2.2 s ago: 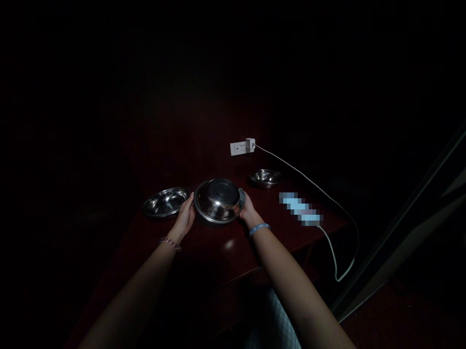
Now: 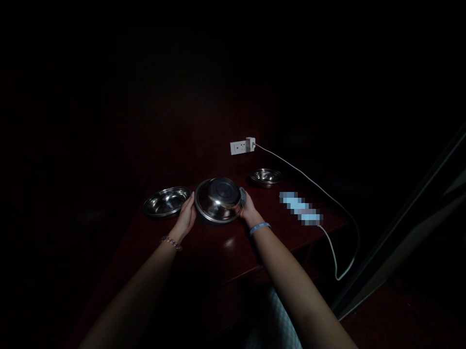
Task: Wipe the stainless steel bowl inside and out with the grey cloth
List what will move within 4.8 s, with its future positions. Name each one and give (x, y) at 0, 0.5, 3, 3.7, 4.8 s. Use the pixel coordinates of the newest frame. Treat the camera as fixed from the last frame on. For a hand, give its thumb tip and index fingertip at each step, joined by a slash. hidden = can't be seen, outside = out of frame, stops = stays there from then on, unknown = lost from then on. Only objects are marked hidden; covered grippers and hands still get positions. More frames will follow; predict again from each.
stainless steel bowl: (218, 200) (219, 200) (219, 200) (227, 189) (215, 199)
left hand: (196, 192)/(200, 191) (196, 192)/(200, 192) (197, 192)/(199, 194) (211, 199)/(214, 199) (192, 194)/(198, 194)
right hand: (237, 188)/(232, 188) (238, 189)/(231, 188) (237, 185)/(235, 189) (245, 181)/(241, 182) unknown

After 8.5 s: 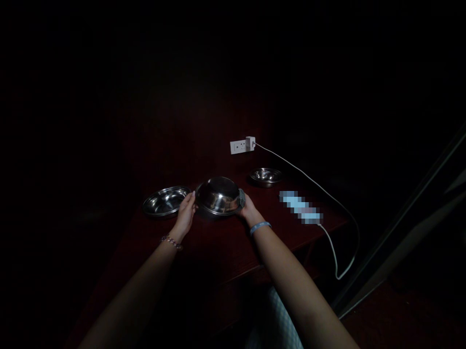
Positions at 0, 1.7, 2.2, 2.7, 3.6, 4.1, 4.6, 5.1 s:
stainless steel bowl: (218, 197) (218, 196) (219, 196) (217, 194) (213, 206) (220, 195) stops

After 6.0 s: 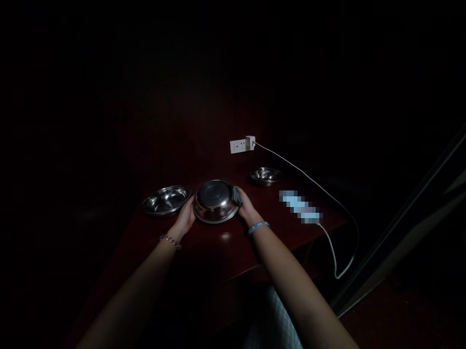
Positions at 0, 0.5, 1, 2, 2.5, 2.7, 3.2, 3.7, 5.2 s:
grey cloth: (237, 196) (237, 195) (239, 194) (242, 191) (232, 189) (228, 188) (227, 190) (227, 191) (218, 192)

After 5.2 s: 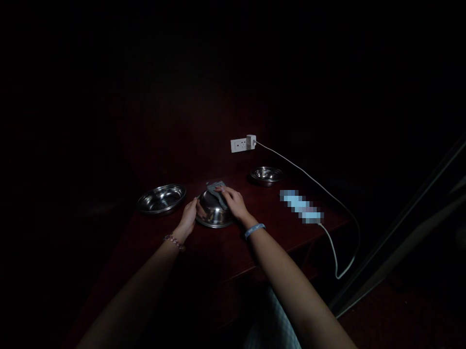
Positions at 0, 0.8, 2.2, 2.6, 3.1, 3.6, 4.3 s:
grey cloth: (217, 191) (210, 193) (221, 191) (221, 188) (199, 199) (207, 191) (223, 191)
right hand: (219, 187)/(213, 191) (213, 199)/(206, 197) (223, 188)/(218, 185) (221, 190)/(217, 183) (198, 216)/(189, 204) (207, 202)/(200, 192) (224, 189)/(220, 185)

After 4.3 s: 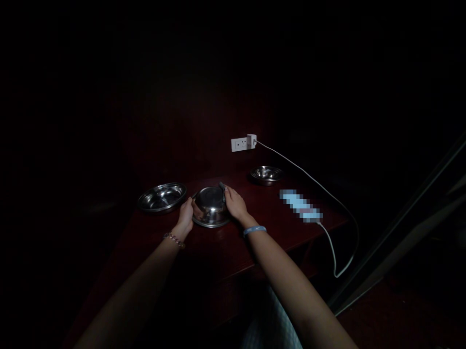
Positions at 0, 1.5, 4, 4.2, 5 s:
grey cloth: (223, 190) (203, 194) (219, 187) stops
right hand: (224, 188)/(220, 184) (202, 208)/(193, 199) (222, 188)/(216, 182) stops

